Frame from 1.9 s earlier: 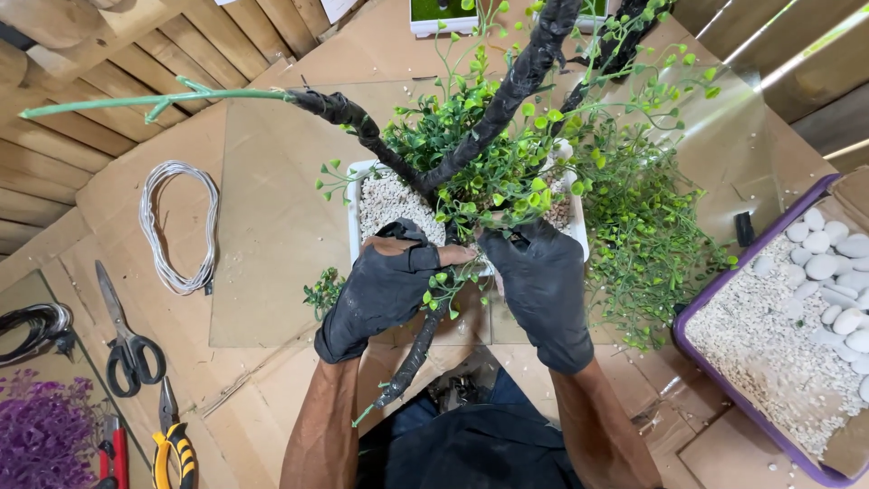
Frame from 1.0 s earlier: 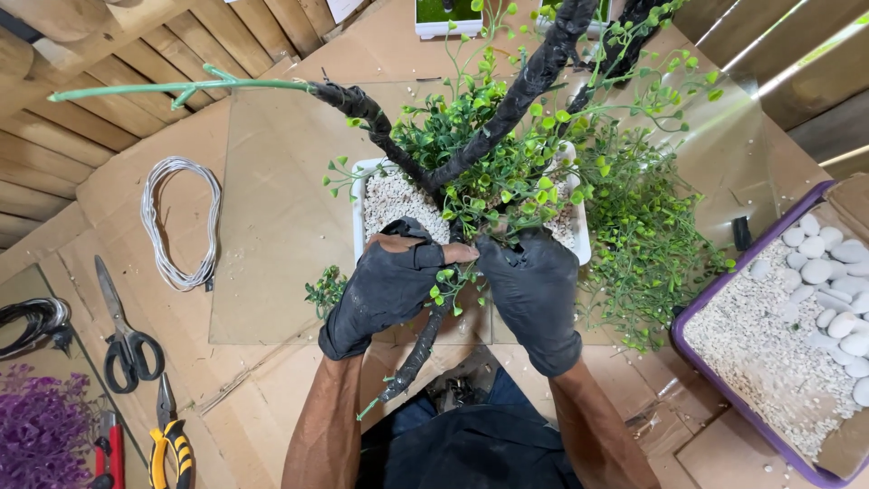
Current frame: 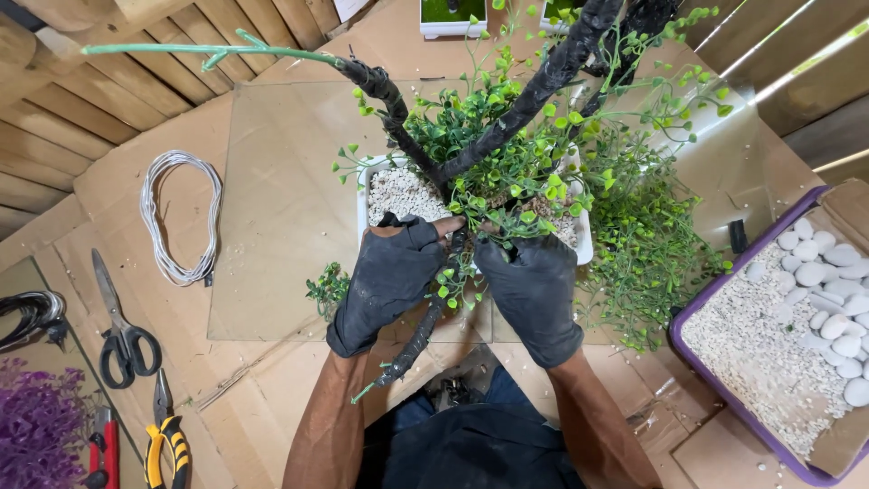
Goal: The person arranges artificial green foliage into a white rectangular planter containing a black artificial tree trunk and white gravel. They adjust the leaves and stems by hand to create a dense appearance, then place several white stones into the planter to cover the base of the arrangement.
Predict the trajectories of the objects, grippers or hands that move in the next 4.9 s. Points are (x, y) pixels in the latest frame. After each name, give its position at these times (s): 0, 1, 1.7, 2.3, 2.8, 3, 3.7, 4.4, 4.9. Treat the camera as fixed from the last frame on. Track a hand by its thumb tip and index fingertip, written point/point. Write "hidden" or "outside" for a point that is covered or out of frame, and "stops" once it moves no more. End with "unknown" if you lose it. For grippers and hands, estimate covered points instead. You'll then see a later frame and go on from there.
thin green artificial leaf sprig: (464, 269) (492, 271) stops
left hand: (452, 255)/(449, 224) (436, 237)/(445, 215) (435, 240)/(448, 215) (431, 238)/(445, 221) (428, 239)/(439, 220) (427, 238)/(440, 221) (406, 268)/(397, 238) (403, 270)/(395, 245) (389, 278)/(386, 259)
right hand: (479, 235)/(492, 250) (518, 291)/(530, 275) (553, 309)/(551, 295) (579, 304)/(590, 283) (598, 297)/(609, 288) (604, 297)/(622, 285) (605, 287)/(631, 287) (604, 285)/(617, 279) (604, 284)/(618, 275)

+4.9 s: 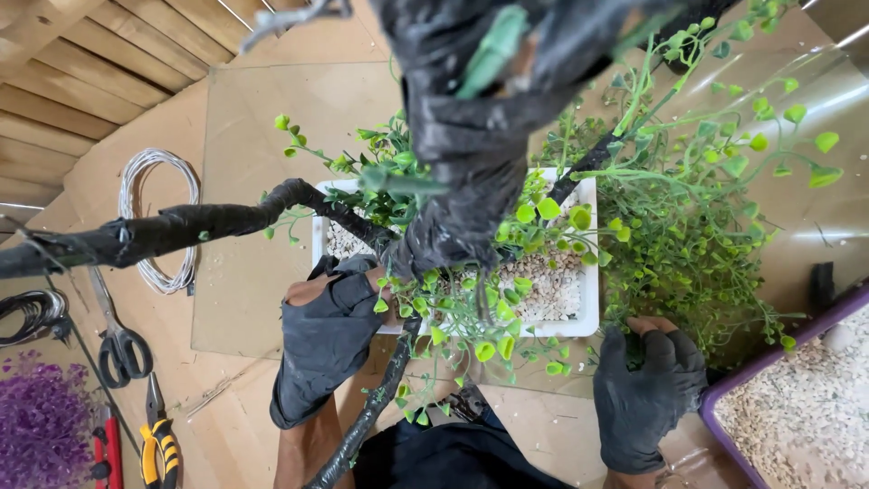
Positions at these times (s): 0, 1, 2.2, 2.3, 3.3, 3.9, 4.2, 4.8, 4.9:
green artificial sprig with round lime leaves: hidden hidden (788, 380) (778, 384) (595, 393) (687, 388) (761, 451) (670, 444) (631, 455)
left hand: (369, 294)/(365, 274) (377, 282)/(387, 267) (395, 368)/(396, 349) (414, 374)/(434, 354) (602, 274)/(651, 284) (594, 284)/(640, 291) (635, 321)/(614, 323) (581, 421)/(577, 377) (554, 445)/(553, 373)
right hand: (615, 330)/(633, 322) (654, 366)/(664, 359) (798, 378)/(791, 360) (795, 394)/(789, 371) (606, 384)/(622, 377) (723, 389)/(734, 353) (729, 420)/(738, 416) (650, 417)/(668, 416) (646, 449)/(655, 450)

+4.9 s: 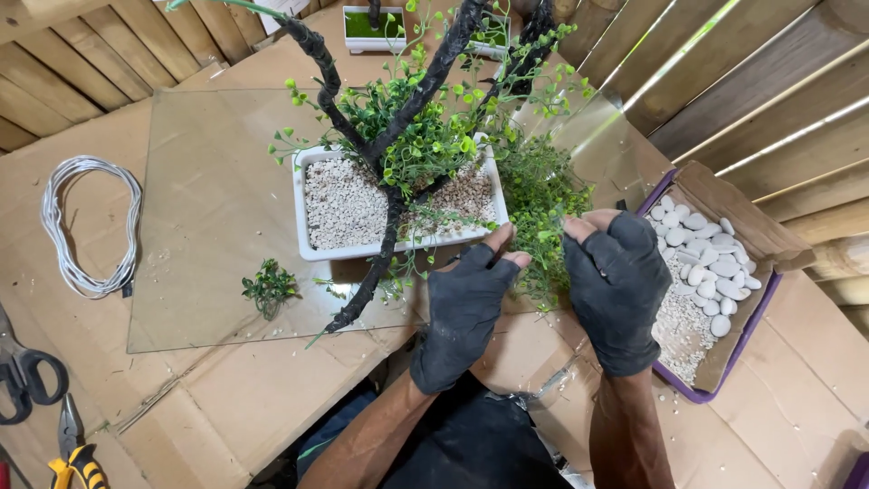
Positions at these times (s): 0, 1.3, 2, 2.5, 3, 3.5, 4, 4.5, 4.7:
green artificial sprig with round lime leaves: (559, 231) (581, 245) (570, 256) (565, 270) (562, 197) (508, 194) (484, 192) (476, 191) (471, 188)
left hand: (517, 259)/(505, 227) (509, 267)/(524, 272) (503, 279)/(514, 282) (497, 288)/(503, 280) (366, 339)/(355, 339) (377, 203)/(367, 188) (392, 196)/(352, 173) (394, 199)/(360, 183) (390, 201)/(358, 184)
right hand: (566, 227)/(570, 215) (524, 283)/(528, 267) (512, 283)/(527, 274) (519, 290)/(533, 263) (508, 196)/(517, 200) (485, 214)/(464, 199) (460, 206)/(461, 205) (446, 203)/(462, 201) (460, 198)/(466, 213)

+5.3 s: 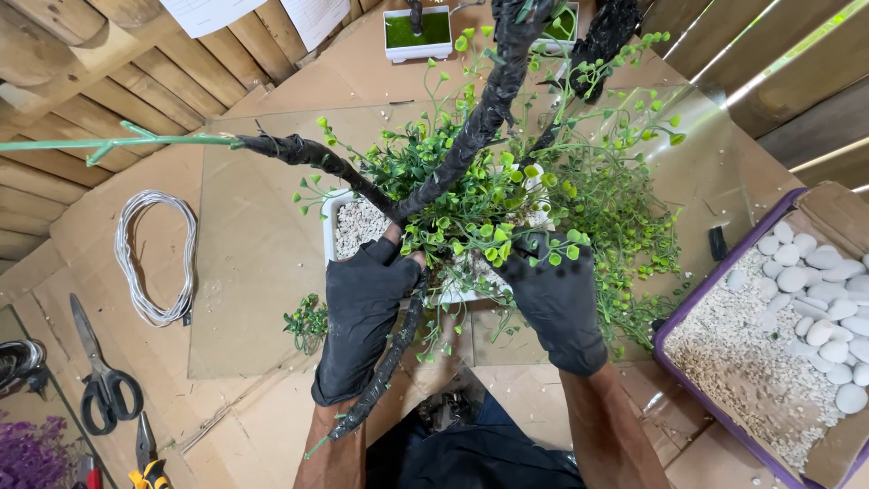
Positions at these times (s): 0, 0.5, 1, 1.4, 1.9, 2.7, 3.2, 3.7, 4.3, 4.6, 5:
green artificial sprig with round lime leaves: (523, 242) (529, 240) (523, 253) (519, 263) (508, 272) (492, 268) (492, 264) (489, 265) (489, 266) (486, 266) (484, 272)
right hand: (522, 251)/(514, 264) (524, 248)/(521, 262) (526, 243)/(521, 267) (506, 251)/(508, 251) (505, 269)/(507, 275) (488, 266)/(505, 270) (492, 262)/(505, 268) (483, 262)/(496, 264) (480, 262)/(494, 258) (479, 277)/(498, 259) (458, 278)/(475, 251)

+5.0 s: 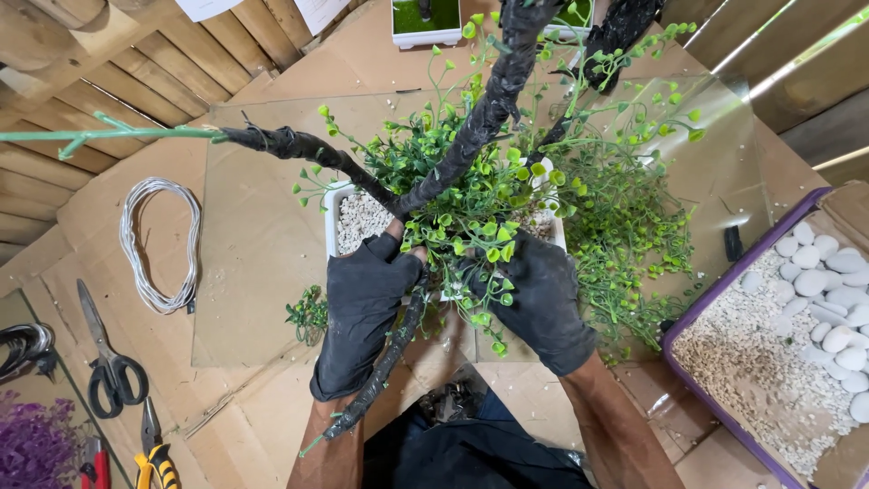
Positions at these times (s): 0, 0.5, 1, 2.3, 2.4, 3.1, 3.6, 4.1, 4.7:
green artificial sprig with round lime leaves: (485, 269) (483, 272) (477, 272) (481, 286) (481, 318) stops
right hand: (457, 276)/(475, 248) (472, 272)/(492, 268) (475, 278)/(491, 252) (496, 276)/(501, 258) (522, 268)/(520, 255) (556, 321)/(568, 290) (551, 346)/(569, 313) (516, 332)/(542, 286) (550, 313)/(550, 274)

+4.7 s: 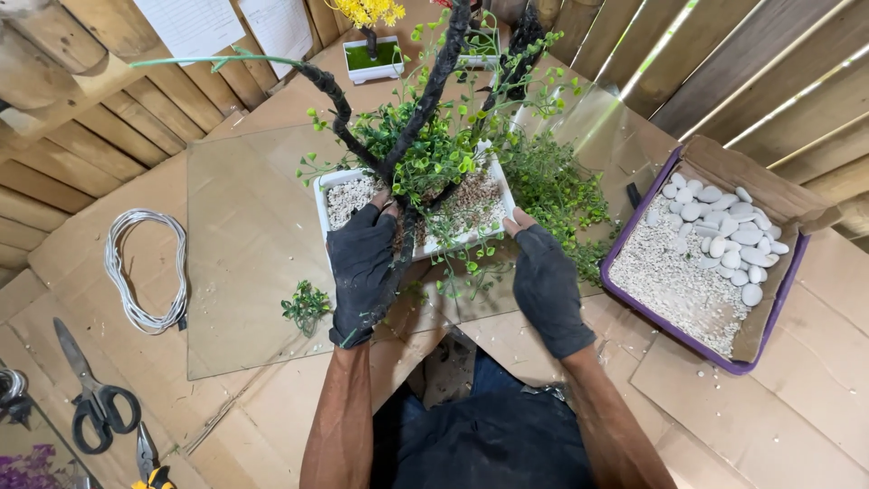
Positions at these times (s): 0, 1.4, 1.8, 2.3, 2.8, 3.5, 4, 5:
left hand: (403, 204)/(386, 187) (401, 203)/(386, 188) (403, 214)/(391, 197) (405, 222)/(401, 207) (390, 207)/(381, 191) (390, 326)/(398, 335) (738, 230)/(746, 214) (768, 214)/(767, 202)
right hand: (516, 247)/(510, 216) (544, 156)/(548, 149) (573, 177)/(578, 155) unknown

